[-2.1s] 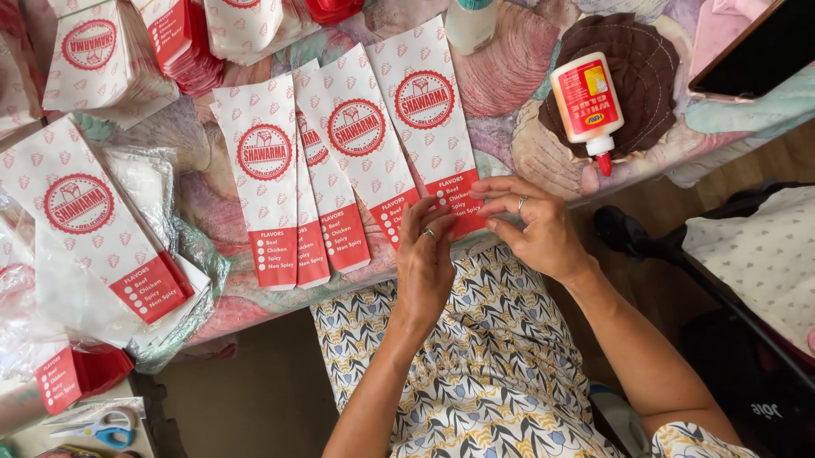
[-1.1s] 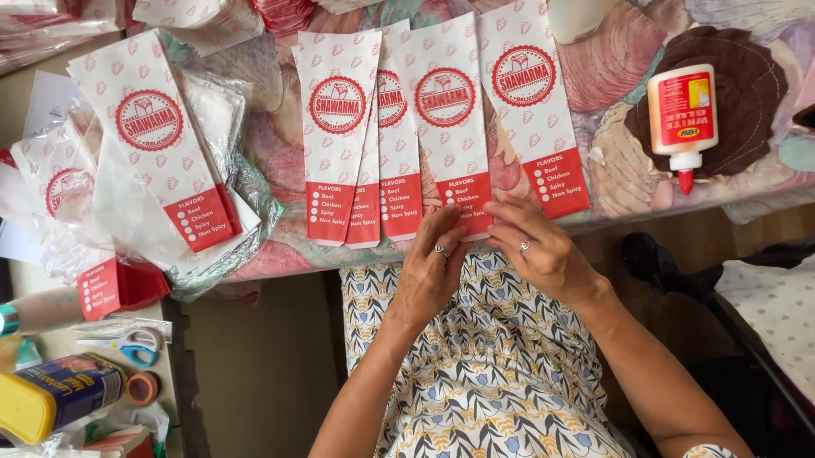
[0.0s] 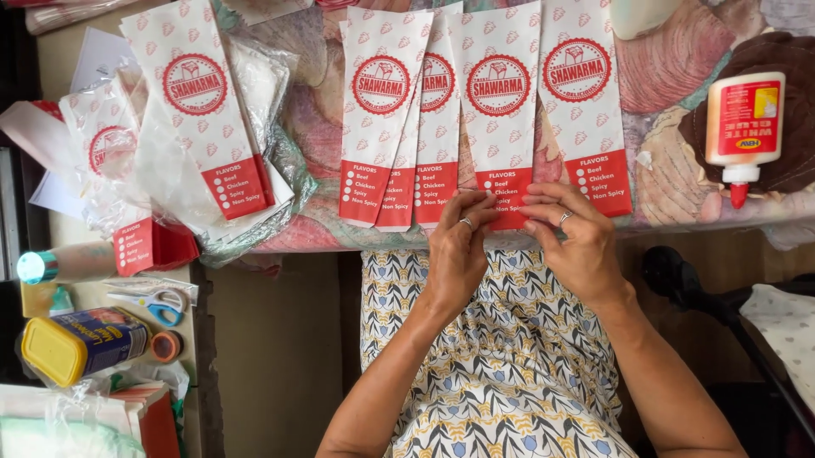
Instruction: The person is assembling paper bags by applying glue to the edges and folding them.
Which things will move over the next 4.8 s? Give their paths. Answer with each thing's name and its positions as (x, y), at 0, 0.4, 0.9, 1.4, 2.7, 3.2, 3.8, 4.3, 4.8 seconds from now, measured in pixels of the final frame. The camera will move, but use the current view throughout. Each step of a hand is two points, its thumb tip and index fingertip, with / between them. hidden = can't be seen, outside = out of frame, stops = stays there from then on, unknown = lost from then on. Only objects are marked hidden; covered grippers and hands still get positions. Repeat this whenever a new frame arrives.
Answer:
red and white shawarma paper bag: (499, 114) (509, 113) (532, 110) stops
red and white shawarma paper bag: (438, 114) (444, 114) (453, 119) (454, 121) (457, 120) (458, 116) (472, 114) stops
left hand: (484, 222)/(497, 214) (476, 230)/(464, 198) (452, 229)/(424, 191) (435, 234)/(415, 198) (457, 224)/(454, 214) (409, 222)/(425, 201) (414, 230)/(410, 219) (409, 234)/(407, 231) (407, 223)/(403, 216)
right hand: (525, 218)/(520, 207) (513, 220)/(501, 203) (474, 237)/(465, 221) (480, 236)/(470, 221) (471, 220)/(480, 218) (483, 219)/(467, 210) (445, 230)/(433, 222) (419, 234)/(422, 229) (424, 226)/(427, 221)

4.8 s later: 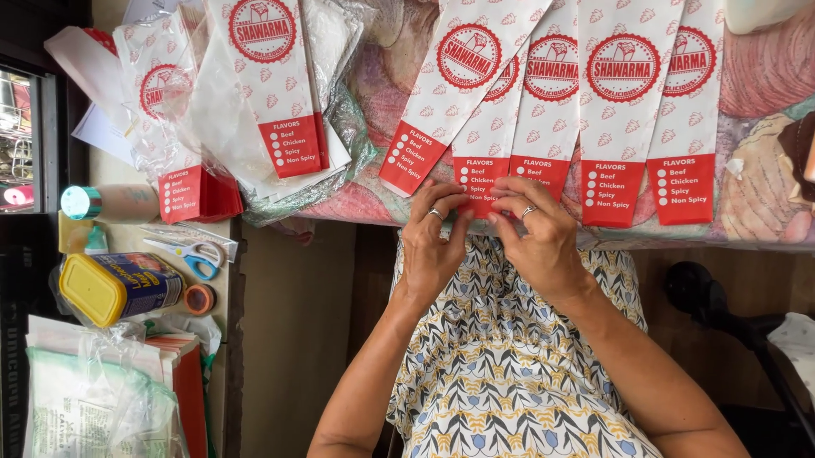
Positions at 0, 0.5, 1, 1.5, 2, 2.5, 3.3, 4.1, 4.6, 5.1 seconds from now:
white glue bottle: (811, 163) (811, 163) (811, 163) (811, 163) (811, 163) (811, 163) outside (741, 230) (733, 233) (764, 235)
red and white shawarma paper bag: (452, 89) (438, 92) (426, 100) stops
left hand: (471, 206)/(469, 199) (403, 189)/(426, 176) (413, 215)/(418, 200) (407, 211)/(409, 208) (414, 206)/(404, 196) (406, 212)/(426, 201) (669, 197)/(715, 167) (644, 232)/(703, 171) (652, 238)/(697, 173) (654, 212)/(686, 169)
right hand: (488, 212)/(493, 207) (494, 210)/(484, 198) (433, 217)/(423, 207) (425, 213)/(431, 212) (430, 206)/(434, 205) (487, 192)/(482, 175) outside (733, 241)/(795, 228) (723, 245)/(788, 231) (757, 242)/outside

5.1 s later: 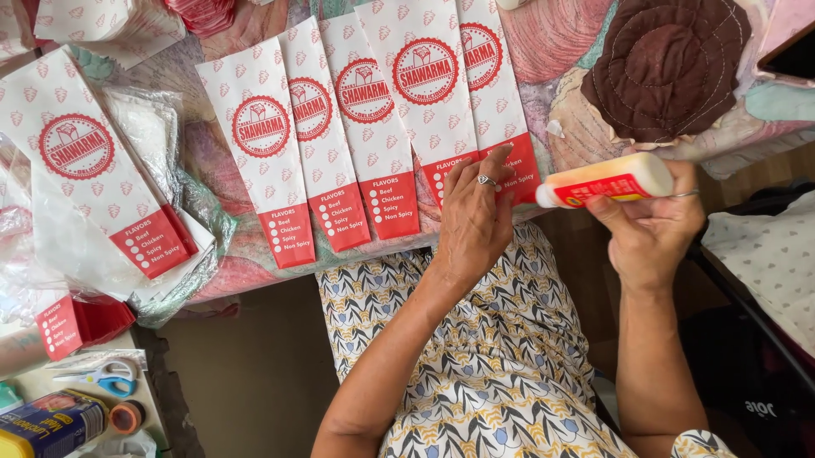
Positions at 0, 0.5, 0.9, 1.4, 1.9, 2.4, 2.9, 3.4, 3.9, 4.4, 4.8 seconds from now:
white glue bottle: (604, 183) (586, 187) (640, 182) (534, 199) (553, 198) (505, 209) (557, 195) (434, 217) (474, 208) (425, 221) (458, 217)
left hand: (503, 194)/(506, 150) (481, 207)/(512, 147) (488, 187)/(496, 155) (451, 234)/(450, 173) (465, 226)/(447, 174) (430, 213)/(446, 174) (401, 204)/(400, 177) (391, 252)/(380, 187) (392, 238)/(370, 181) (371, 221)/(373, 179) (345, 222)/(331, 195)
right hand: (592, 194)/(641, 171) (577, 198)/(624, 173) (641, 189)/(685, 171) (530, 211)/(568, 183) (551, 208)/(597, 187) (500, 220)/(538, 194) (564, 203)/(614, 164) (442, 230)/(471, 197) (483, 215)/(519, 185) (432, 230)/(463, 199) (472, 223)/(515, 202)

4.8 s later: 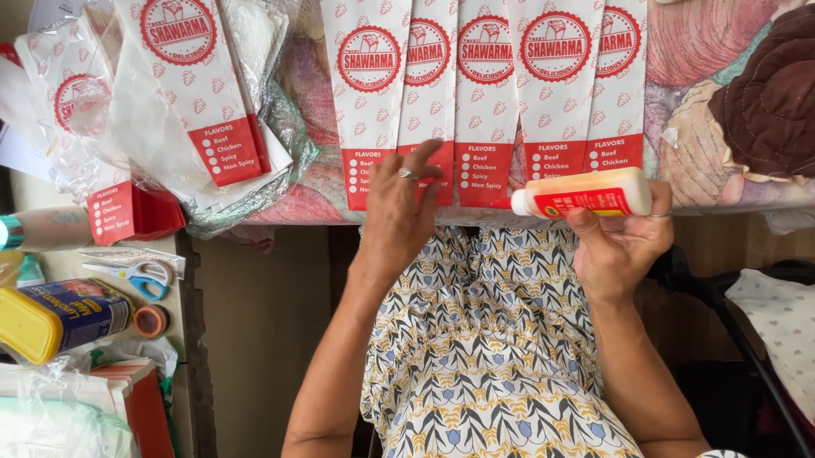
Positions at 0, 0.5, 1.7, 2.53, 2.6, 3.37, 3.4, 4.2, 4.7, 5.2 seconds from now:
white glue bottle: (581, 196) (473, 187) (536, 182) (402, 181) (417, 179) (410, 184) (419, 183) (782, 124) (784, 132) (784, 132)
left hand: (436, 178)/(439, 145) (412, 226)/(408, 153) (395, 187)/(400, 152) (353, 226)/(327, 161) (355, 226)/(328, 162) (336, 205)/(330, 162) (335, 205)/(330, 162) (581, 200)/(602, 187) (619, 206)/(618, 199) (613, 199)/(602, 204)
right hand: (575, 209)/(622, 199) (461, 204)/(493, 178) (529, 194)/(572, 169) (392, 198)/(417, 167) (409, 197)/(433, 168) (401, 201)/(428, 171) (409, 201)/(435, 172) (797, 127)/(810, 100) (646, 201)/(643, 196) (644, 193)/(648, 197)

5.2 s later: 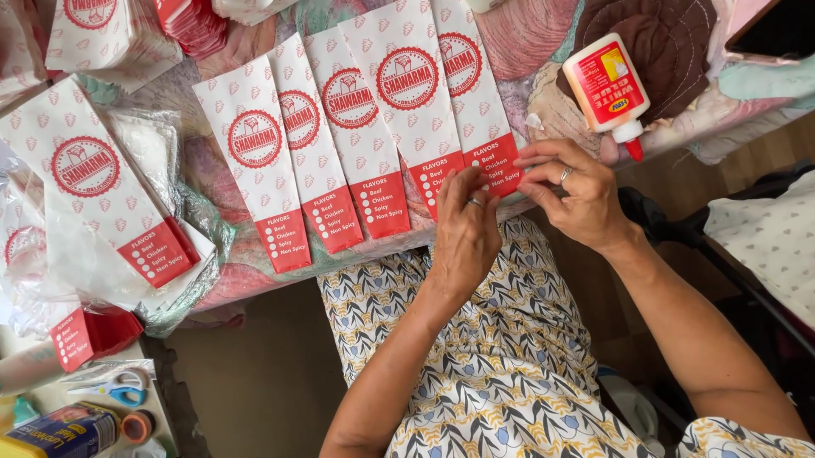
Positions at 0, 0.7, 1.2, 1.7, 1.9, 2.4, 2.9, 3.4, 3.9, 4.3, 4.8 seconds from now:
left hand: (494, 192)/(490, 198) (484, 197)/(485, 183) (493, 194)/(486, 185) (483, 208)/(488, 193) (442, 220)/(441, 206) (437, 222)/(438, 220) (438, 210)/(434, 214) (430, 212)/(427, 204) (432, 208)/(427, 203) (427, 210)/(432, 202) (374, 242)/(375, 231)
right hand: (516, 179)/(521, 182) (515, 169)/(516, 165) (519, 165)/(517, 161) (532, 165)/(513, 163) (463, 213)/(458, 202) (468, 207)/(460, 209) (462, 195)/(469, 202) (462, 194)/(465, 186) (464, 194)/(464, 186) (464, 194)/(463, 186) (396, 234)/(386, 223)

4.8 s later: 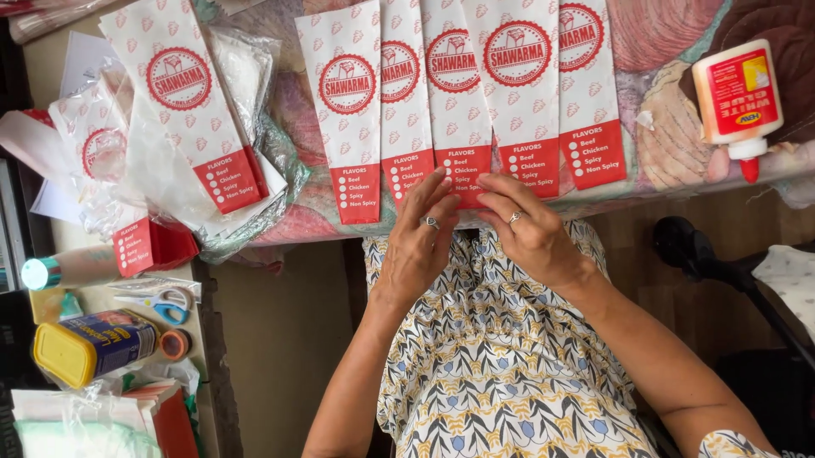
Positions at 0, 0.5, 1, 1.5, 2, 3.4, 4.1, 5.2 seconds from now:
red and white shawarma paper bag: (404, 106) (404, 106) (404, 106) (404, 106) (404, 106) (401, 111) (397, 112) (385, 116)
left hand: (451, 214)/(458, 201) (454, 212)/(454, 209) (458, 204)/(451, 200) (459, 196)/(451, 189) (449, 199)/(452, 192) (398, 212)/(394, 213) (389, 210)/(388, 207) (344, 230)/(334, 215)
right hand: (477, 209)/(472, 195) (483, 207)/(483, 206) (483, 195)/(486, 187) (487, 194)/(479, 183) (473, 192)/(477, 180) (421, 206)/(431, 213) (429, 205)/(428, 203) (388, 218)/(370, 217)

